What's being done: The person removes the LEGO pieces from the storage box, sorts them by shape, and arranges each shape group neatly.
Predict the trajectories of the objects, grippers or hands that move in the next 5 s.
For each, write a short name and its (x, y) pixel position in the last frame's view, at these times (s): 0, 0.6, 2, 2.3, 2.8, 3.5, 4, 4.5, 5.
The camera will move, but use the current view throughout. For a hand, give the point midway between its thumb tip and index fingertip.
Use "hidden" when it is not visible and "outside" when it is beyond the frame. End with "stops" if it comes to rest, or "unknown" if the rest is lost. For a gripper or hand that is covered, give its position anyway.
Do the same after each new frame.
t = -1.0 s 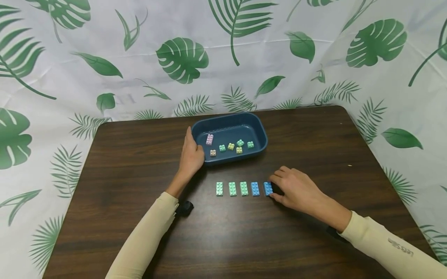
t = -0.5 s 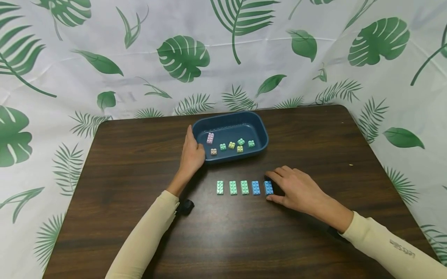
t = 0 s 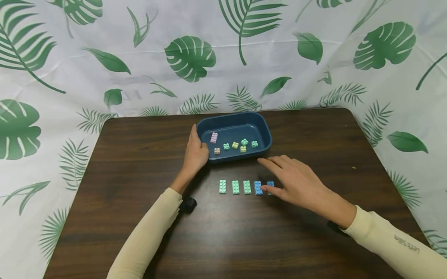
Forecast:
pink rectangular LEGO brick: (214, 137) (214, 137) (214, 137) (214, 137) (216, 136) (244, 136) (285, 160) (285, 184) (286, 187)
right hand: (262, 175) (240, 146) (213, 136) (214, 139) (218, 138) (247, 140) (289, 164) (288, 184) (288, 189)

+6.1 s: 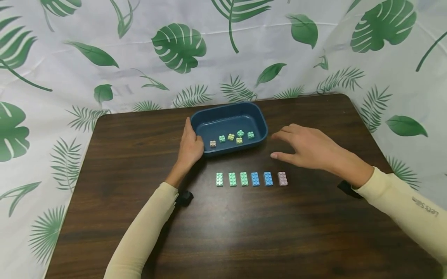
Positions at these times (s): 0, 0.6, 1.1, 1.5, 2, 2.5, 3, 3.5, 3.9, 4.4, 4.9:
green square LEGO brick: (251, 135) (251, 135) (251, 135) (250, 134) (249, 134) (250, 127) (243, 136) (217, 173) (219, 189) (218, 196) (219, 196)
right hand: (275, 148) (257, 134) (253, 133) (253, 137) (251, 137) (253, 129) (246, 138) (222, 174) (223, 190) (223, 198) (222, 199)

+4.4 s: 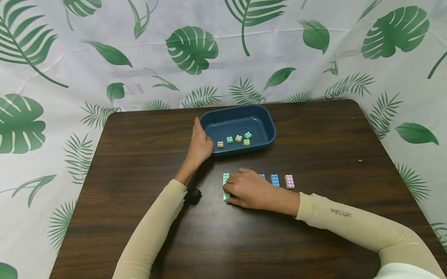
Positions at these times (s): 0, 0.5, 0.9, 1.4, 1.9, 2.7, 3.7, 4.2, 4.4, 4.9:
green square LEGO brick: (248, 135) (248, 135) (248, 135) (248, 135) (248, 135) (248, 136) (251, 131) (243, 155) (245, 171) (242, 194)
right hand: (230, 198) (229, 199) (221, 186) (240, 143) (248, 131) (250, 136) (254, 133) (247, 157) (249, 173) (245, 197)

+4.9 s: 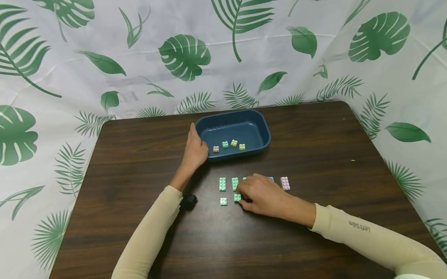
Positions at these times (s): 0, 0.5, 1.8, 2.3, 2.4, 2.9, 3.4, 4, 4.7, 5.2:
yellow square LEGO brick: (242, 146) (242, 146) (242, 146) (242, 146) (242, 146) (242, 146) (242, 146) (243, 139) (250, 151) (250, 191)
right hand: (241, 200) (240, 203) (240, 151) (243, 138) (242, 138) (242, 145) (243, 147) (244, 141) (253, 154) (251, 194)

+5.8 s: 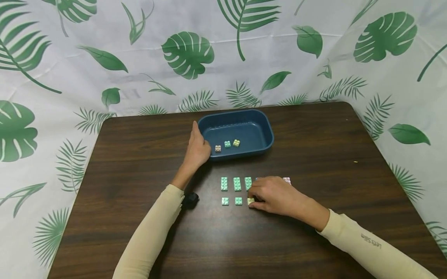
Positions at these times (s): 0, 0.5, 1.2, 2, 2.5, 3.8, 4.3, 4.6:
yellow square LEGO brick: (236, 143) (236, 143) (236, 143) (236, 143) (237, 143) (238, 139) (256, 172) (261, 190)
right hand: (252, 204) (252, 203) (241, 174) (235, 145) (235, 144) (239, 140) (257, 175) (263, 193)

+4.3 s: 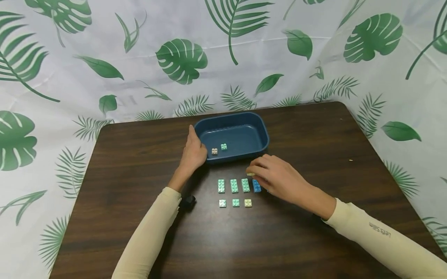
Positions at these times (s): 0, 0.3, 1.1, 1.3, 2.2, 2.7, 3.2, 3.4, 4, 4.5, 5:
yellow square LEGO brick: (251, 174) (257, 190) (258, 204) stops
green square LEGO brick: (223, 146) (223, 146) (223, 146) (223, 146) (223, 146) (223, 146) (223, 146) (223, 146) (223, 146) (227, 141) (256, 149)
right hand: (252, 176) (259, 193) (259, 208) (259, 208) (246, 179) (229, 149) (221, 139) (221, 141) (222, 148) (226, 142) (257, 145)

